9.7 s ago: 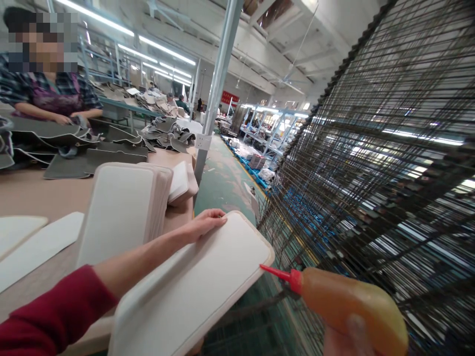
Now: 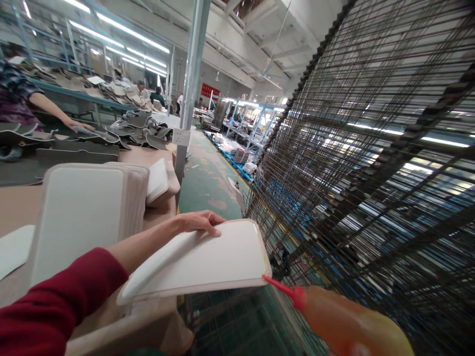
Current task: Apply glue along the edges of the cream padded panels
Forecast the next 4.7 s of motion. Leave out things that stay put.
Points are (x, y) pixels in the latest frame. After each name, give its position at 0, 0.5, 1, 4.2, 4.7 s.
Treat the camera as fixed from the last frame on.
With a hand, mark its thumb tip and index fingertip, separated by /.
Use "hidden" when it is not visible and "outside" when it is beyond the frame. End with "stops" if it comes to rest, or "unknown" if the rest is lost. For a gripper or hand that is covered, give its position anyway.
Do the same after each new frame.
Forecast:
glue bottle with red nozzle: hidden hidden hidden (282, 261) (280, 273)
cream padded panel: (202, 259) (195, 273) (190, 276) (207, 272) (207, 263)
left hand: (222, 238)/(232, 237) (219, 238)/(227, 236) (215, 234)/(221, 234) (224, 227)/(223, 230) (215, 224)/(224, 222)

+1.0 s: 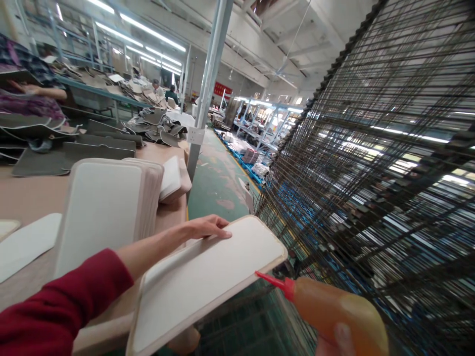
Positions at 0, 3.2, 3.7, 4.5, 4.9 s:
glue bottle with red nozzle: hidden (302, 274) (299, 287) (267, 272) (261, 274)
cream padded panel: (204, 280) (220, 275) (221, 267) (222, 261) (220, 255)
left hand: (231, 238)/(235, 238) (238, 231)/(237, 233) (229, 227)/(238, 226) (227, 225)/(242, 222) (225, 221)/(240, 217)

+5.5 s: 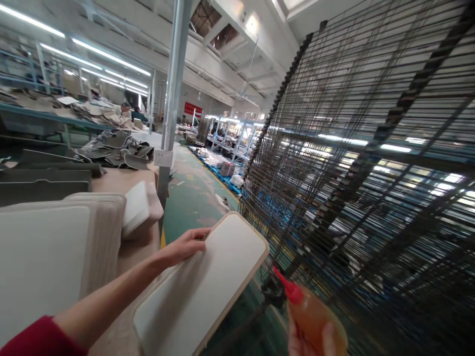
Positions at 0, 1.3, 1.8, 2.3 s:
glue bottle with red nozzle: hidden (341, 318) (293, 288) (260, 288)
cream padded panel: (200, 289) (199, 315) (219, 310) (213, 293)
left hand: (205, 253)/(222, 240) (208, 267)/(232, 266) (214, 261)/(226, 244) (206, 255)/(212, 242)

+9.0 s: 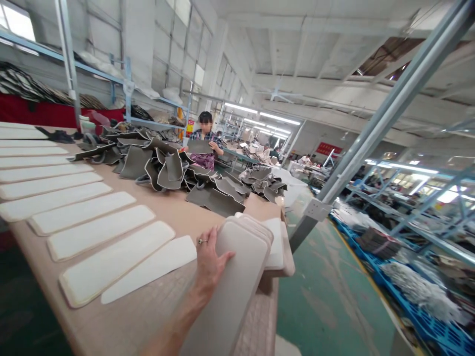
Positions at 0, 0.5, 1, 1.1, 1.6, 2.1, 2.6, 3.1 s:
cream padded panel: (226, 287) (226, 303) outside outside hidden hidden hidden hidden
left hand: (229, 250)/(220, 226) (231, 257)/(227, 238) outside unknown

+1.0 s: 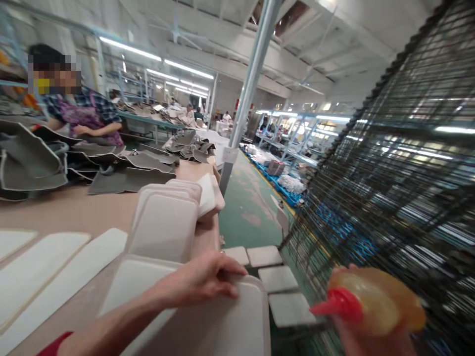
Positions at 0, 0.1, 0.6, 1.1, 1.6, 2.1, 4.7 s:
glue bottle with red nozzle: (375, 302) (406, 323) outside outside outside outside outside
cream padded panel: (189, 316) (197, 337) outside outside outside outside (220, 327)
left hand: (237, 300)/(243, 292) (265, 350)/(266, 325) outside outside outside outside (267, 250)/(259, 243)
right hand: (421, 316)/(371, 281) (445, 336)/(394, 294) outside/(427, 312) outside/(452, 326) outside/(445, 333) outside outside

